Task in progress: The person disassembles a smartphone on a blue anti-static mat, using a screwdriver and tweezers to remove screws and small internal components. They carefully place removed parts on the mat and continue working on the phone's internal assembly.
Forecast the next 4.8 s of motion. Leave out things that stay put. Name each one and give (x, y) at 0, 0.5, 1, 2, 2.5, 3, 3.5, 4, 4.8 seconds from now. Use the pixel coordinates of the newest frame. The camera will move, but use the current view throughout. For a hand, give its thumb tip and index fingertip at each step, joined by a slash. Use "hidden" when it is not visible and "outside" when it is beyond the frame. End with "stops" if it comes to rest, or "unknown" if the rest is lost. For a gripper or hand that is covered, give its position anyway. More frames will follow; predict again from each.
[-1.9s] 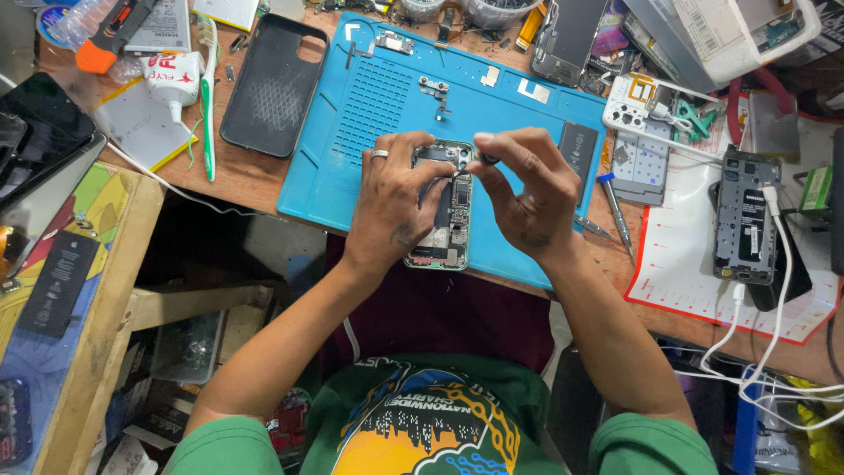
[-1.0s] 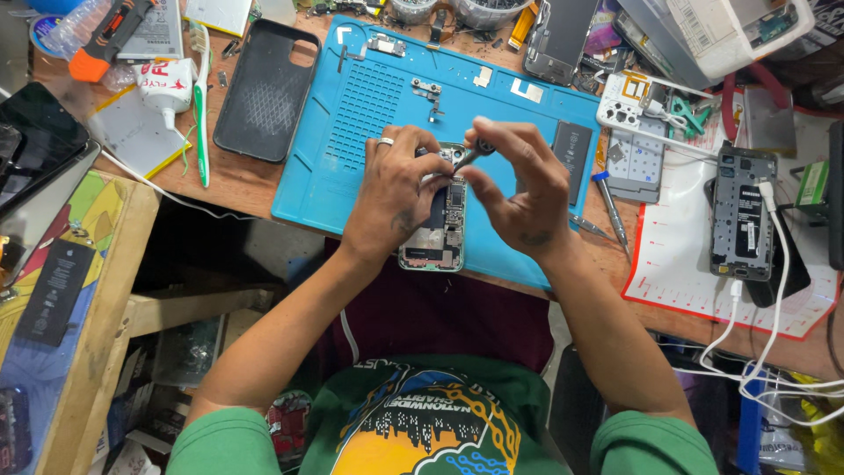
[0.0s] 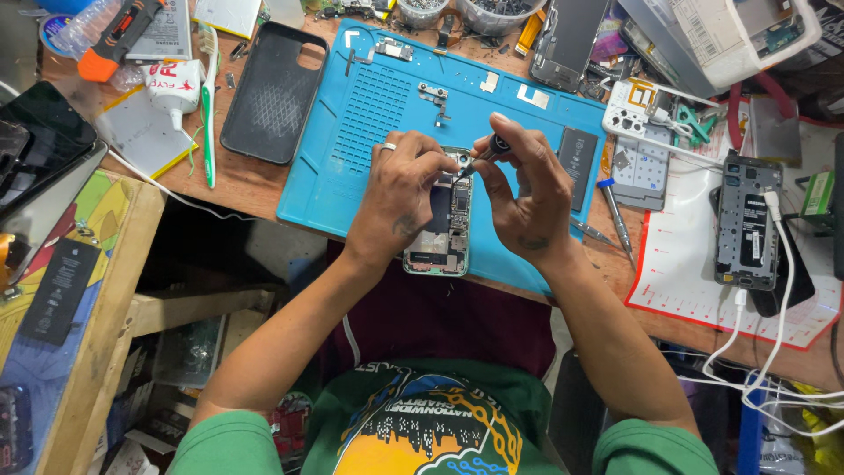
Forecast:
black-capped precision screwdriver: (485, 154) (496, 153) (755, 117) (661, 137) (510, 209) (495, 210) (492, 211) (486, 210) (485, 218)
left hand: (437, 176)/(452, 170) (461, 188)/(458, 177) (554, 133)/(555, 132) (528, 130)/(537, 123) (461, 246)/(458, 228) (457, 266)/(455, 239) stops
right hand: (475, 163)/(494, 118) (487, 165)/(518, 115) (765, 114)/outside (662, 134)/(746, 101) (504, 216)/(540, 184) (492, 217)/(517, 188) (484, 219)/(508, 188) (463, 221)/(492, 188) (470, 227)/(492, 193)

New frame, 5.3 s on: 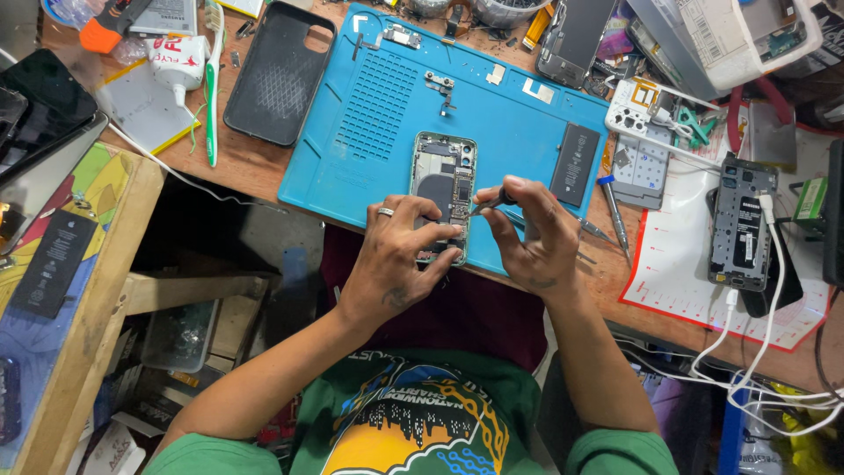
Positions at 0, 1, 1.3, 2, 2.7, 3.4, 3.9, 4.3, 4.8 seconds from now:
black-capped precision screwdriver: (492, 203) (496, 205) (498, 206) (504, 204) (560, 199) (677, 208) (679, 207) (672, 207) (671, 207)
left hand: (456, 258)/(457, 234) (456, 258)/(456, 234) (456, 258)/(457, 234) (458, 256)/(458, 225) (499, 217)/(490, 211) (585, 111)/(578, 113) (562, 109)/(582, 109) (557, 114)/(576, 113) (560, 109)/(585, 103)
right hand: (483, 216)/(505, 179) (490, 215)/(518, 178) (488, 214)/(517, 181) (502, 214)/(536, 180) (563, 203)/(626, 174) (692, 212)/(774, 200) (692, 211)/(774, 198) (686, 212)/(768, 197) (685, 211)/(766, 196)

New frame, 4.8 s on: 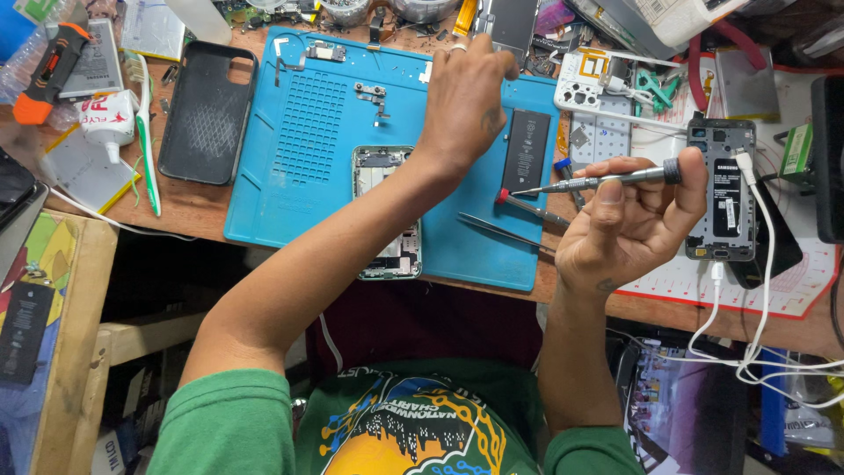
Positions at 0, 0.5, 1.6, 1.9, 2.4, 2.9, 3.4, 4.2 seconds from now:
black-capped precision screwdriver: (599, 181) (600, 181) (383, 222) (377, 221) (388, 213) (413, 198) (431, 227) (460, 212)
metal tweezers: (508, 234) (508, 234) hidden hidden hidden hidden hidden (484, 229)
left hand: (483, 88)/(507, 76) (477, 85)/(488, 81) (393, 276)/(381, 242) (390, 274)/(384, 244) (392, 275)/(384, 244) (391, 273)/(385, 245) stops
right hand: (613, 183)/(697, 153) (612, 184)/(695, 156) (403, 224)/(410, 198) (395, 224)/(399, 199) (412, 216)/(424, 186) (436, 201)/(459, 160) (419, 219)/(414, 201) (446, 197)/(431, 208)

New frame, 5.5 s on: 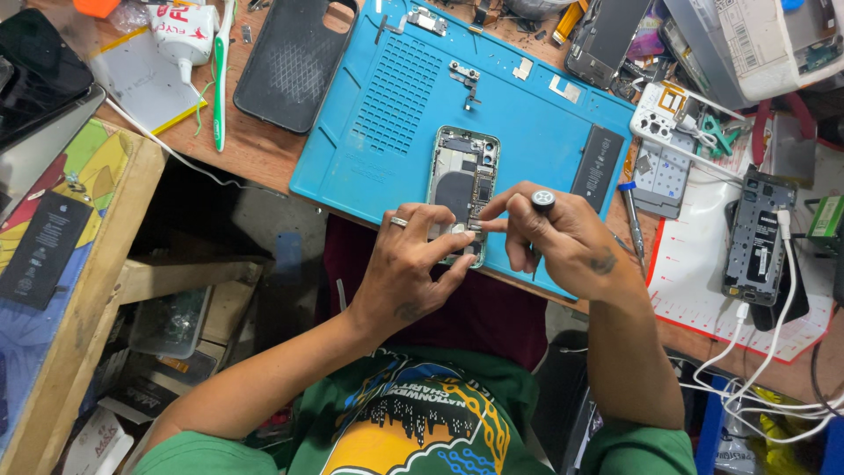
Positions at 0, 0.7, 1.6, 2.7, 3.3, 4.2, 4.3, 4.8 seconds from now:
black-capped precision screwdriver: (539, 224) (541, 228) (558, 218) stops
red-capped precision screwdriver: (610, 233) (610, 233) (610, 233) (598, 225) (574, 236) (507, 222) (507, 222) (497, 221)
left hand: (470, 261)/(468, 239) (469, 260)/(469, 224) (458, 240)/(461, 217) (425, 211)/(437, 197) (433, 217)/(442, 203) stops
right hand: (517, 197)/(487, 218) (524, 232)/(530, 203) (640, 223)/(647, 203) (599, 231)/(614, 214) (550, 242)/(608, 210) (494, 229)/(532, 198) (493, 229)/(531, 200) (482, 230)/(516, 200)

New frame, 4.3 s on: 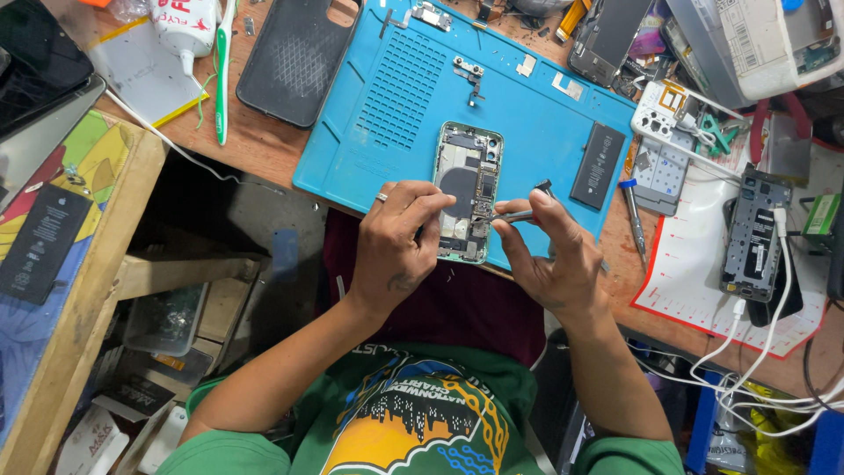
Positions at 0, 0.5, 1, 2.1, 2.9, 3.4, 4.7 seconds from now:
left hand: (435, 212)/(447, 200) (435, 212)/(447, 200) (434, 212)/(446, 200) (436, 212)/(446, 199) (434, 212)/(446, 197) (436, 212)/(446, 199) (457, 229)/(460, 211)
right hand: (496, 224)/(536, 194) (485, 225)/(521, 194) (497, 233)/(523, 196) (504, 229)/(531, 195) (494, 230)/(535, 189) (505, 223)/(541, 185) (512, 224)/(557, 191)

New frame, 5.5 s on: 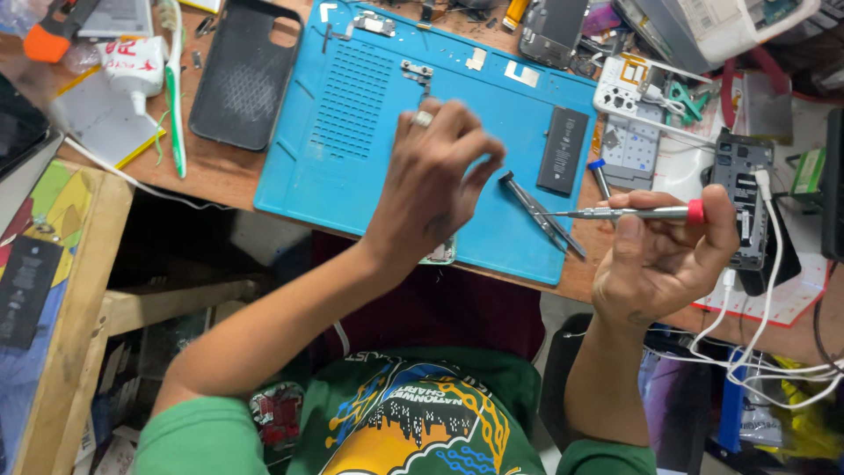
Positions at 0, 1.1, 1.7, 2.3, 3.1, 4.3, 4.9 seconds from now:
red-capped precision screwdriver: (633, 212) (654, 212) (653, 188) (583, 198) (591, 194) stops
left hand: (491, 168)/(486, 166) (537, 85)/(552, 88) (480, 134)/(476, 132) (422, 199)/(424, 174) (437, 171)/(427, 168) stops
right hand: (628, 216)/(717, 191) (651, 220)/(720, 199) (633, 195)/(678, 162) (578, 202)/(579, 176) (491, 186)/(494, 164) (456, 176)/(453, 152) (452, 169)/(454, 147)

